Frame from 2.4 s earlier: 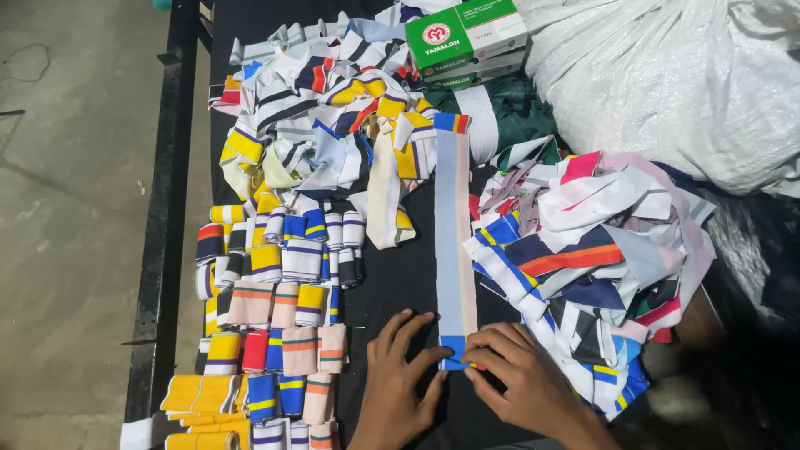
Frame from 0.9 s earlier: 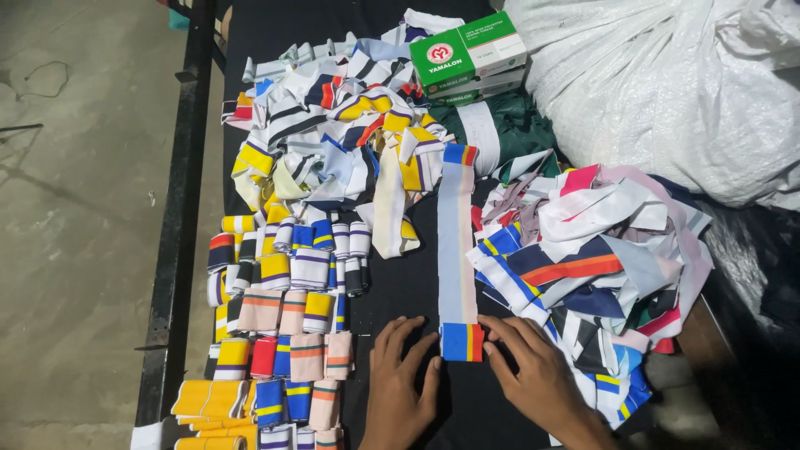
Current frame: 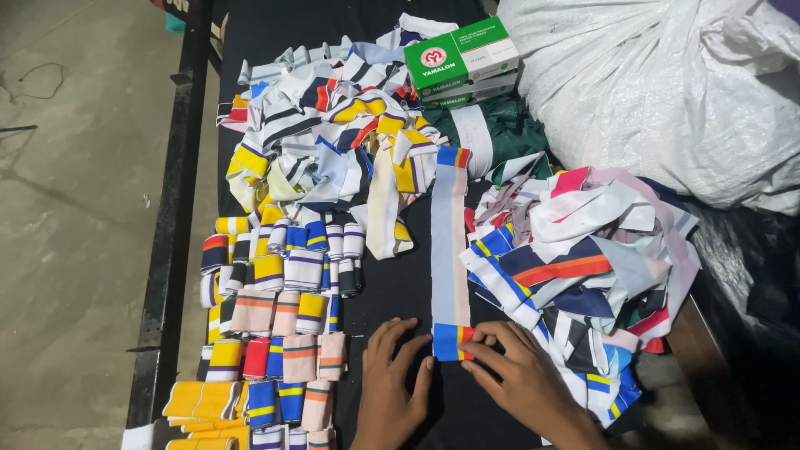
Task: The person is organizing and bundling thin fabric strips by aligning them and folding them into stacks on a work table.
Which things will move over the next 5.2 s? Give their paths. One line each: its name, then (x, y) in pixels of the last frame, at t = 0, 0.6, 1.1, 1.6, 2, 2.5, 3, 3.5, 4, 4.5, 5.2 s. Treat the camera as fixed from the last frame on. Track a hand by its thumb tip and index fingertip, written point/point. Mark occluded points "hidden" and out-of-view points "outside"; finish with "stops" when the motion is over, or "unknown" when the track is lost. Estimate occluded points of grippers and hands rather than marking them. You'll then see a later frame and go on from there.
blue fabric strip with yellow and red stripes: (450, 255) (451, 270) (452, 272) (451, 271) (453, 283) (451, 288) (450, 287) (451, 288) (448, 303) stops
right hand: (467, 364)/(460, 346) (473, 346)/(463, 330) (480, 344)/(473, 325) (474, 364)/(471, 341) (471, 368)/(469, 359) (480, 342)/(478, 312) (483, 353)/(478, 327) (471, 363)/(467, 346) (471, 359)/(466, 349) (479, 348)/(471, 317) (470, 358)/(461, 343)

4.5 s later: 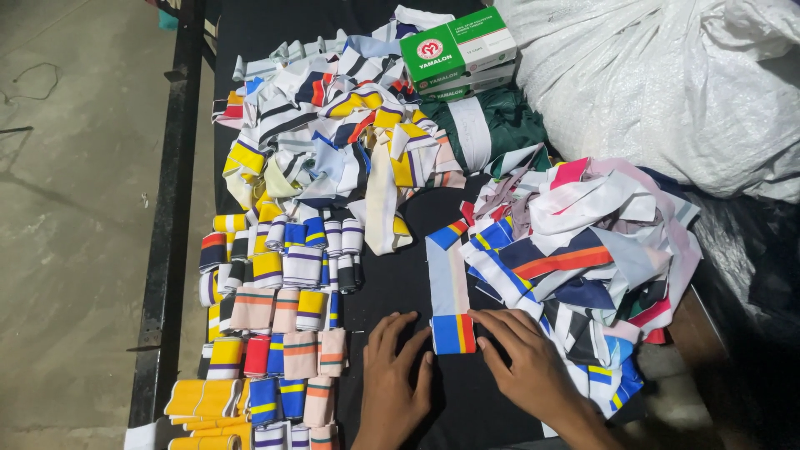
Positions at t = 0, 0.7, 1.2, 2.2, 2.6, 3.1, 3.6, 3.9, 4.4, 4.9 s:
blue fabric strip with yellow and red stripes: (449, 292) (448, 293) (449, 298) (447, 301) (447, 300) (447, 300) (448, 303) (449, 327) (447, 318) (448, 318)
left hand: (428, 354)/(429, 328) (427, 354)/(428, 324) (426, 353)/(429, 326) (428, 355)/(429, 324) (428, 354)/(431, 344) (431, 354)/(433, 346) (425, 353)/(431, 344) (425, 351)/(431, 343) (423, 350)/(427, 334) (426, 352)/(428, 329)
right hand: (479, 342)/(472, 311) (471, 352)/(462, 337) (471, 358)/(460, 334) (481, 340)/(472, 312) (474, 355)/(469, 333) (472, 359)/(470, 343) (471, 354)/(466, 343) (474, 359)/(471, 351) (479, 345)/(471, 313) (484, 343)/(468, 313)

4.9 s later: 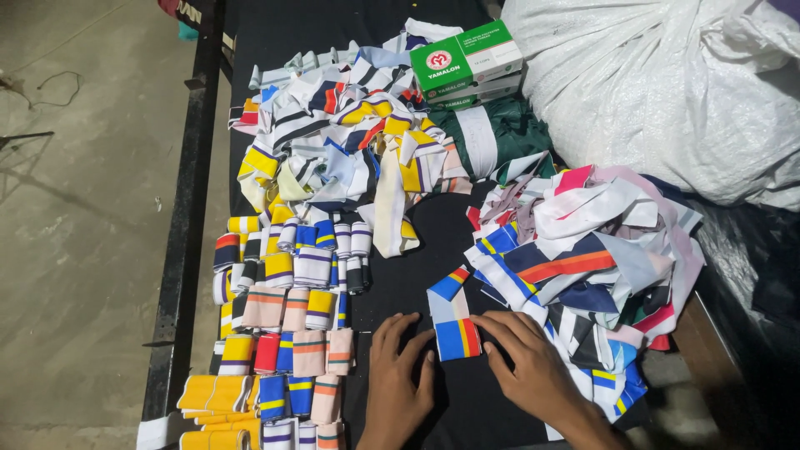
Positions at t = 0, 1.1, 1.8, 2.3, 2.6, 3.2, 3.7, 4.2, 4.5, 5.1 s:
blue fabric strip with yellow and red stripes: (452, 320) (451, 323) (458, 334) (457, 329) (451, 316) (450, 317) (451, 317) (451, 317) (446, 314) (444, 305)
left hand: (430, 353)/(432, 331) (430, 354)/(432, 345) (426, 351)/(429, 337) (442, 357)/(448, 339) (441, 356)/(446, 338) (430, 351)/(428, 340) (434, 349)/(431, 345) (427, 348)/(429, 338) (427, 349)/(430, 329) (428, 348)/(429, 324)
right hand: (488, 346)/(473, 316) (477, 356)/(468, 344) (479, 340)/(472, 313) (476, 302)/(452, 281) (485, 309)/(465, 306) (476, 332)/(464, 317) (481, 333)/(469, 317) (476, 371)/(466, 338) (474, 345)/(462, 330) (478, 334)/(469, 317)

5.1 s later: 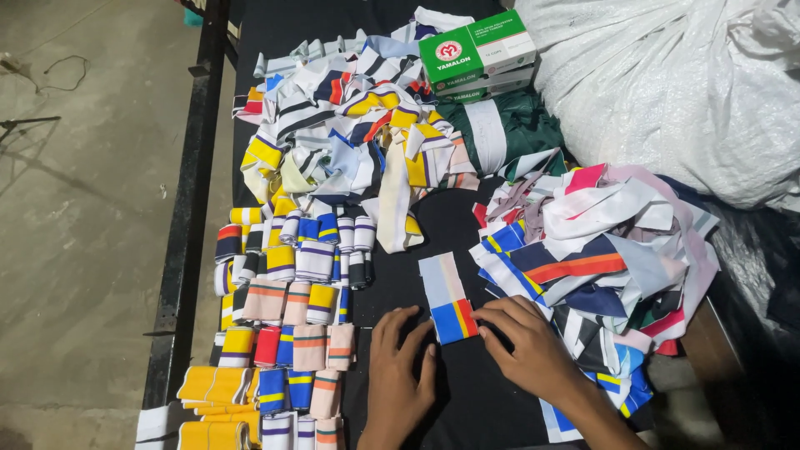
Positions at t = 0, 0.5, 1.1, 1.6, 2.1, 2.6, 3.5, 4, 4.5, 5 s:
blue fabric strip with yellow and red stripes: (448, 302) (448, 303) (450, 306) (447, 307) (446, 302) (452, 319) (450, 312) (449, 309) (452, 317) (449, 309)
left hand: (431, 345)/(432, 321) (425, 347)/(432, 327) (419, 355)/(436, 344) (416, 351)/(430, 336) (429, 347)/(432, 325) (412, 363)/(433, 345) (422, 355)/(434, 316) stops
right hand: (481, 333)/(472, 315) (482, 343)/(469, 316) (477, 349)/(468, 330) (473, 335)/(466, 320) (474, 329)/(470, 306) (476, 344)/(469, 329) (469, 330)/(463, 321) (471, 328)/(464, 322) (464, 321)/(457, 305) (459, 307)/(447, 286)

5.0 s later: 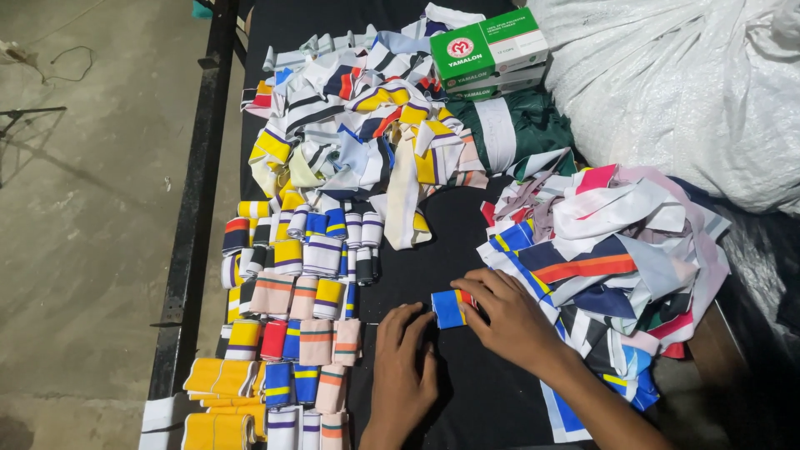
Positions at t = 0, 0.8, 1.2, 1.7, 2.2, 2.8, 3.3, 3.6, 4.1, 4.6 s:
blue fabric strip with yellow and red stripes: (454, 307) (460, 317) (447, 328) (452, 319) (455, 327) (438, 312) (361, 304) stops
left hand: (426, 347)/(434, 314) (432, 343)/(432, 317) (447, 335)/(448, 330) (453, 332)/(450, 317) (453, 337)/(445, 320) (445, 331)/(429, 315) (359, 320)/(352, 313) (350, 323)/(344, 308) (352, 322)/(348, 309) (346, 328)/(346, 314)
right hand: (464, 305)/(452, 284) (460, 326)/(456, 303) (459, 338)/(464, 326) (461, 333)/(454, 311) (459, 336)/(455, 319) (442, 312)/(452, 286) (358, 299)/(375, 290) (350, 298)/(364, 296) (377, 295)/(381, 292) (361, 300)/(365, 305)

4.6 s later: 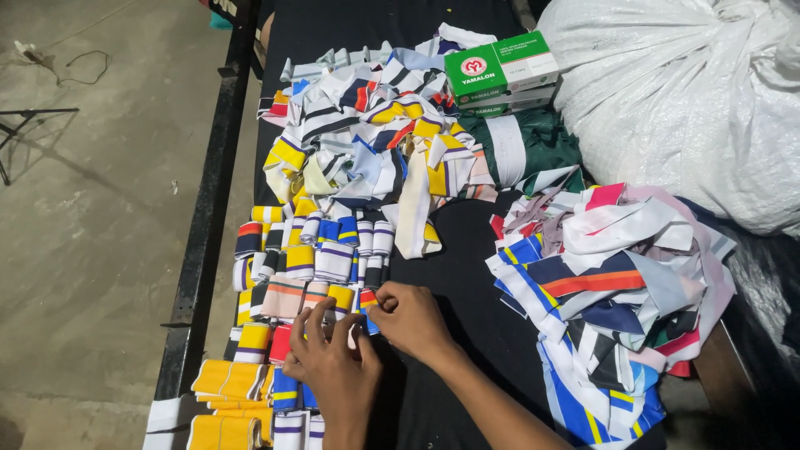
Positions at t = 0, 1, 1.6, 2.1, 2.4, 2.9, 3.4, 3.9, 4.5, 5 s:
yellow and white fabric strip with cream backing: (414, 205) (414, 205) (414, 205) (414, 205) (414, 205) (429, 208) (433, 235) (456, 277) (481, 322) (485, 242)
left hand: (358, 335)/(358, 322) (378, 332)/(373, 317) (367, 326)/(366, 316) (369, 328)/(368, 312) (375, 326)/(374, 311) (426, 337)/(429, 321) (452, 342)/(449, 316) (482, 359)/(480, 350) (529, 433)/(520, 440) (514, 397)/(490, 407)
right hand: (373, 308)/(377, 313) (382, 304)/(403, 296) (376, 303)/(385, 295) (380, 301)/(387, 293) (410, 273)/(413, 273) (435, 262)/(441, 257) (426, 286)/(425, 255) (489, 344)/(471, 347) (465, 299)/(454, 280) (461, 102)/(451, 72)

